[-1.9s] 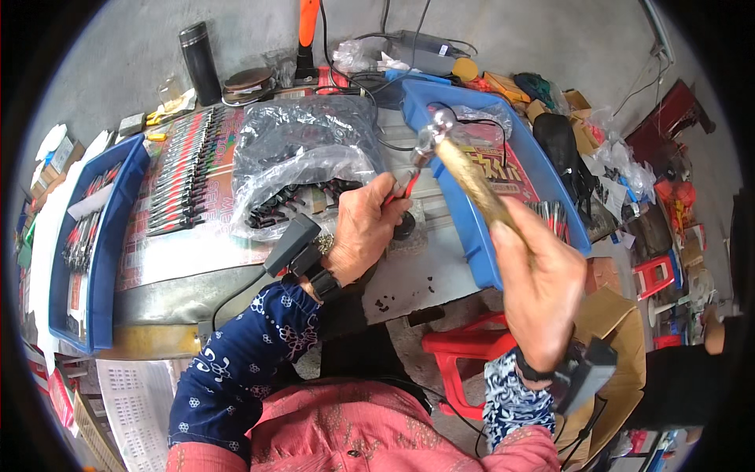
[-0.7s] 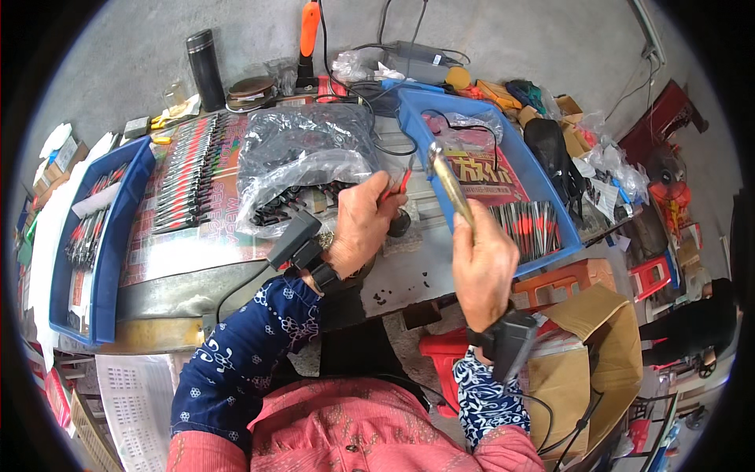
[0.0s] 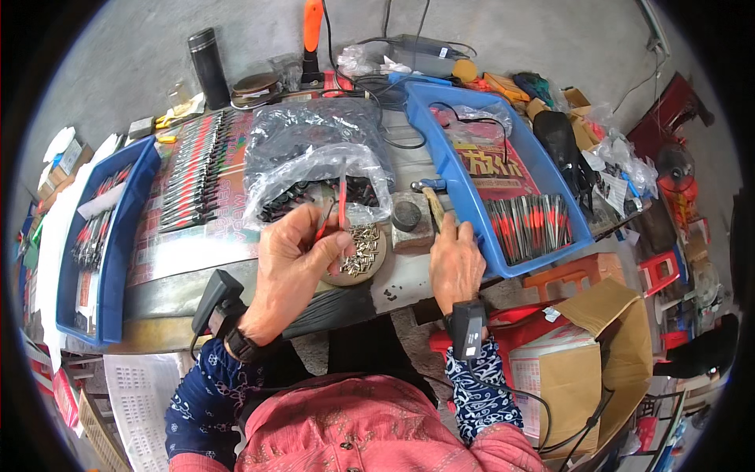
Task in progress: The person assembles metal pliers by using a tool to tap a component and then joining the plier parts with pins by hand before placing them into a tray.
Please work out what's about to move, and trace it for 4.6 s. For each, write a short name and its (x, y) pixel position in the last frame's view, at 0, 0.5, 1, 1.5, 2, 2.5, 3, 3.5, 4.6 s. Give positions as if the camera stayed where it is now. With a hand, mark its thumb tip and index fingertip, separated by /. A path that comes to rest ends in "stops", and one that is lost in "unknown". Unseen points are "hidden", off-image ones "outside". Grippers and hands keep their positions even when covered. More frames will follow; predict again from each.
ball-peen hammer with wooden handle: (434, 205) (432, 221) stops
red and silver plier half: (323, 223) (338, 298) (290, 311) (288, 332) (293, 328) (293, 327) (296, 321) (274, 283) (289, 340)
red and silver plier half: (342, 201) (358, 298) (332, 313) (305, 331) (301, 331) (301, 330) (303, 326) (282, 289) (294, 340)
left hand: (345, 234)/(345, 234) (355, 315)/(358, 310) (291, 314)/(303, 310) (288, 333)/(294, 324) (293, 332)/(295, 325) (294, 329)/(296, 325) (296, 325)/(297, 324) (273, 282)/(279, 281) (303, 325)/(304, 314)
right hand: (444, 240)/(451, 215) (352, 286)/(347, 278) (319, 307)/(317, 298) (301, 344)/(291, 296) (298, 345)/(287, 299) (297, 345)/(287, 299) (300, 341)/(290, 295) (274, 304)/(264, 252) (301, 302)/(298, 288)

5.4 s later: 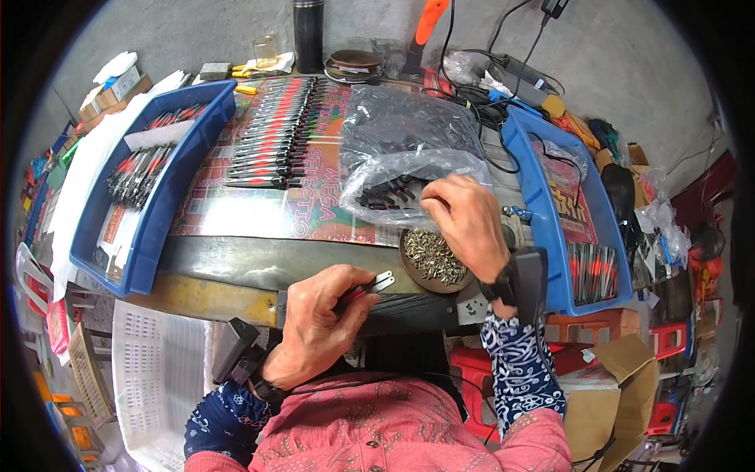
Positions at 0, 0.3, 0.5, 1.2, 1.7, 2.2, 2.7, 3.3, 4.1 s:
red and silver plier half: (363, 288) (355, 286) (353, 284) (349, 281) (370, 294) (366, 310) (360, 333) (368, 342) (372, 358)
red and silver plier half: (368, 291) (360, 289) (358, 287) (354, 285) (375, 297) (370, 313) (365, 337) (371, 346) (375, 361)
black plastic hinge piece: hidden hidden hidden (415, 214) (389, 300) (394, 309) (398, 318) (396, 333) (394, 353)
left hand: (372, 299)/(368, 281) (364, 294)/(360, 278) (361, 295)/(358, 277) (357, 291)/(354, 276) (373, 307)/(371, 292) (368, 324)/(366, 310) (366, 344)/(365, 325) (369, 354)/(373, 335) (373, 365)/(381, 348)
right hand: (426, 202)/(430, 198) (414, 197)/(420, 192) (418, 195)/(422, 192) (436, 225)/(438, 214) (410, 302)/(406, 290) (410, 316)/(411, 305) (415, 322)/(415, 312) (418, 328)/(411, 323) (403, 357)/(398, 336)

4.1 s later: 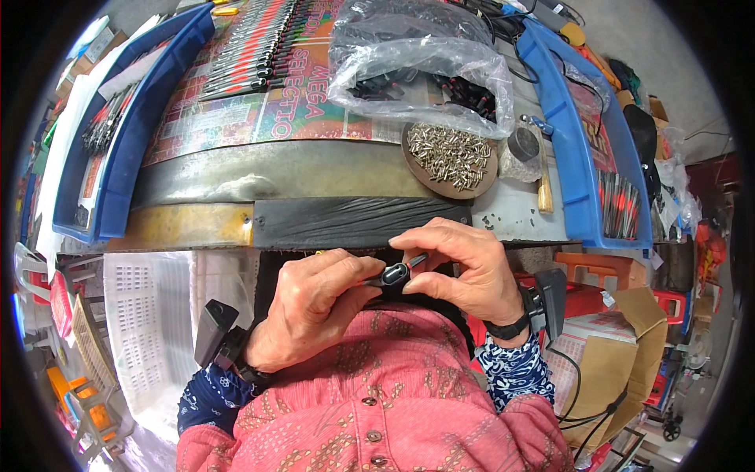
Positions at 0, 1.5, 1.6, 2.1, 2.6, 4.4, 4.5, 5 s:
black plastic hinge piece: (396, 274) (384, 280) (384, 277) (375, 242) (375, 240) (387, 264) stops
left hand: (371, 290)/(380, 267) (371, 294)/(369, 271) (372, 289)/(370, 265) (359, 259)/(358, 235) (359, 253)/(359, 232) (378, 279)/(374, 259) stops
right hand: (407, 279)/(401, 251) (391, 288)/(385, 265) (392, 286)/(386, 260) (463, 210)/(470, 187) (463, 208)/(467, 185) (400, 258)/(404, 247) (400, 259)/(402, 246) (395, 258)/(395, 241)

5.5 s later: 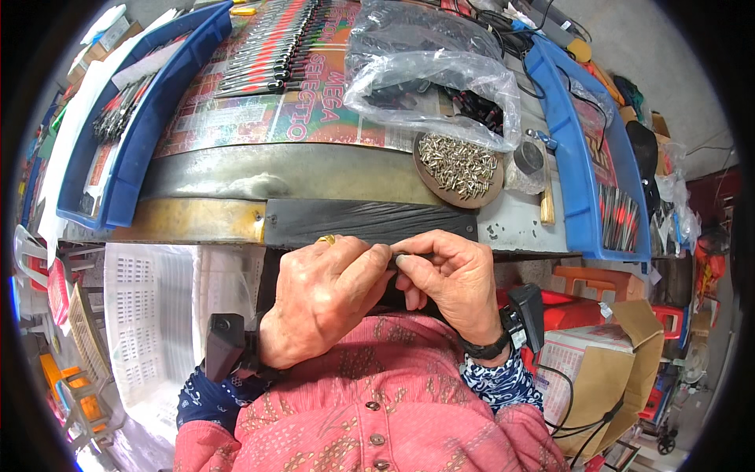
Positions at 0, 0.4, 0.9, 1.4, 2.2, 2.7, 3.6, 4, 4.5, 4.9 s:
black plastic hinge piece: (395, 258) (395, 262) (401, 255) (394, 238) (389, 238) (393, 252) (394, 257) (393, 252) (399, 254) (391, 255)
left hand: (380, 272)/(384, 254) (383, 273)/(387, 257) (388, 267)/(396, 245) (381, 252)/(382, 231) (373, 257)/(375, 233) (380, 269)/(374, 249) (385, 274)/(376, 260) (381, 264)/(378, 255) stops
right hand: (399, 258)/(392, 251) (399, 255)/(397, 256) (406, 251)/(403, 245) (464, 215)/(478, 194) (464, 211)/(468, 202) (439, 243)/(445, 234) (405, 262)/(414, 252) (400, 258)/(412, 248) (398, 260)/(395, 237) (394, 250)/(391, 243)

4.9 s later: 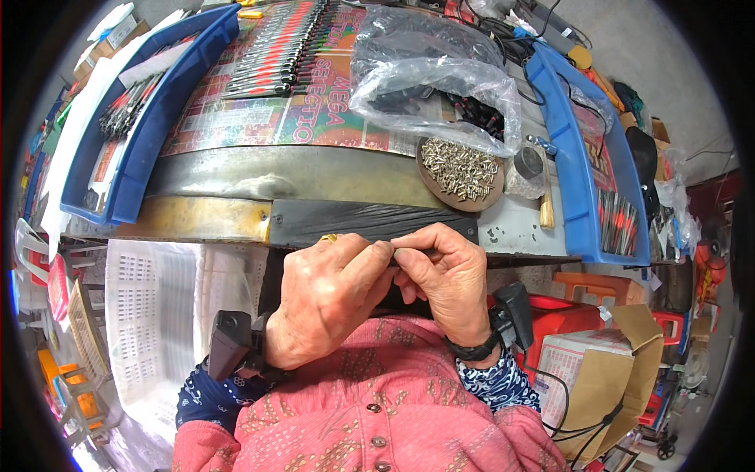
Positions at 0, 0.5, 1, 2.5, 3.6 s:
black plastic hinge piece: (394, 256) (393, 257) (400, 263) (389, 251) (280, 102)
left hand: (385, 268)/(384, 257) (383, 270)/(382, 264) (384, 278)/(387, 254) (377, 266)/(379, 241) (265, 108)/(274, 94)
right hand: (396, 251)/(393, 244) (399, 247)/(394, 248) (409, 260)/(398, 248) (394, 243)/(391, 233) (399, 242)/(398, 229)

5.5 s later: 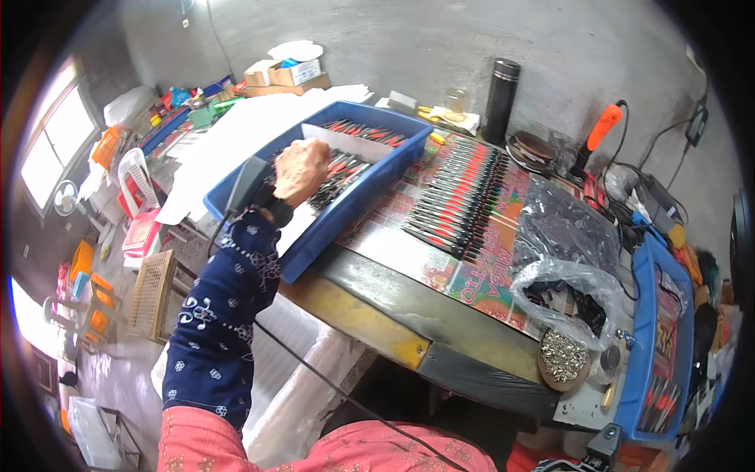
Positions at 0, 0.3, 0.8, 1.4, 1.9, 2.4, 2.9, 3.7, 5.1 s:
dark metal plier half: hidden hidden hidden hidden (373, 137) (434, 224) (450, 267) (498, 399) (505, 410)
red and grey plier half: hidden hidden hidden hidden hidden hidden hidden (554, 413) (510, 411)
left hand: (326, 158)/(326, 160) (339, 162)/(333, 164) (337, 164)/(332, 162) (327, 139)/(326, 135) (362, 148)/(364, 141) (420, 233)/(429, 222) (438, 277)/(447, 264) (506, 395)/(508, 385) (507, 408)/(507, 406)

